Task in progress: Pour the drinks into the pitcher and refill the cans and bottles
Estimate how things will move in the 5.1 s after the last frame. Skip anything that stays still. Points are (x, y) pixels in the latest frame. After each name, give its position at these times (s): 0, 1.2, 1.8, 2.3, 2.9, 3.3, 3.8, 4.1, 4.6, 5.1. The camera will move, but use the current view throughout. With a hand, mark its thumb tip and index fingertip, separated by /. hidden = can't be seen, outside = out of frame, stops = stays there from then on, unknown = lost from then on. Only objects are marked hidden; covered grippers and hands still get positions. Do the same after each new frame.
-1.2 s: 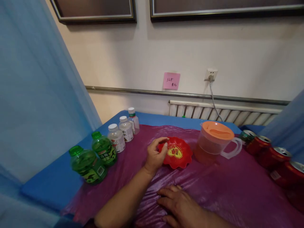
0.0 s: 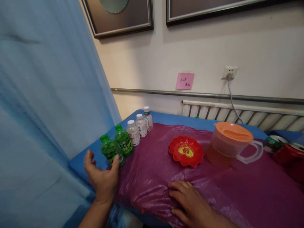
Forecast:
green plastic tea bottle: (112, 151) (170, 130) (183, 134) (185, 138) (184, 138) (185, 138) (185, 139) stops
clear pitcher with orange lid: (228, 145) (228, 145) (228, 145) (228, 145) (224, 141) (231, 141) (223, 138) stops
left hand: (118, 155)/(89, 150) (178, 134)/(169, 127) (186, 138)/(180, 130) (187, 144)/(182, 132) (186, 144)/(181, 133) (186, 144)/(182, 133) (187, 147)/(183, 134) (187, 147)/(184, 135) stops
right hand: (174, 212)/(168, 198) (170, 209)/(172, 202) (207, 189)/(204, 191) (255, 144)/(253, 145) (251, 136)/(252, 149) (259, 125)/(265, 138) (238, 113)/(252, 126) (235, 111)/(251, 125) (230, 111)/(250, 125) (227, 111)/(250, 124)

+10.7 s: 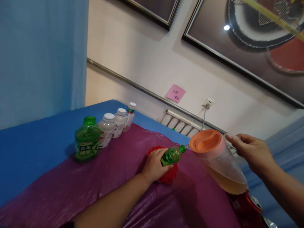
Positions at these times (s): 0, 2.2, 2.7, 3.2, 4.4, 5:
green plastic tea bottle: (172, 156) (172, 156) (172, 157) (172, 157) (171, 153) (172, 149)
clear pitcher with orange lid: (218, 160) (218, 161) (217, 161) (217, 161) (205, 165) (205, 169)
left hand: (171, 167)/(170, 151) (171, 167)/(171, 152) (172, 167)/(171, 152) (172, 167)/(171, 151) (170, 161)/(167, 147) (169, 154)/(164, 143)
right hand: (225, 135)/(240, 150) (226, 135)/(239, 150) (225, 135)/(239, 150) (224, 136)/(237, 149) (228, 157)/(227, 167) (229, 175)/(222, 181)

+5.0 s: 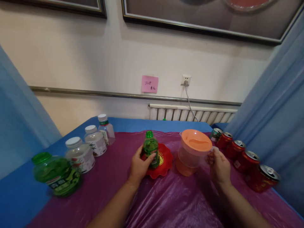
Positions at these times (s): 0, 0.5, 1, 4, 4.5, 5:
green plastic tea bottle: (151, 149) (154, 151) (176, 173) (208, 127) stops
green plastic tea bottle: (57, 175) (57, 175) (57, 175) (57, 175) (51, 187) (140, 193)
left hand: (154, 153)/(147, 144) (156, 159)/(145, 146) (171, 192)/(166, 158) (154, 166)/(156, 159) (156, 166)/(158, 160) (149, 155)/(152, 153)
right hand: (215, 149)/(212, 157) (214, 171)/(218, 162) (164, 193)/(169, 164) (13, 203)/(54, 157) (25, 201)/(52, 171) (148, 179)/(151, 155)

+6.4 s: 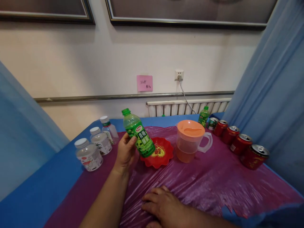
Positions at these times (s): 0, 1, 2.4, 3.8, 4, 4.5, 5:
green plastic tea bottle: (139, 134) (149, 137) (150, 144) (151, 146) stops
clear pitcher with orange lid: (189, 141) (189, 141) (187, 141) (173, 130) stops
left hand: (137, 137)/(135, 132) (153, 140)/(146, 134) (153, 150)/(146, 139) (154, 155)/(149, 141) stops
right hand: outside/(139, 210) (146, 221)/(142, 210) (206, 136)/(204, 141) (173, 109)/(188, 115) (171, 110)/(185, 114) (168, 110)/(184, 114) (171, 109)/(184, 113)

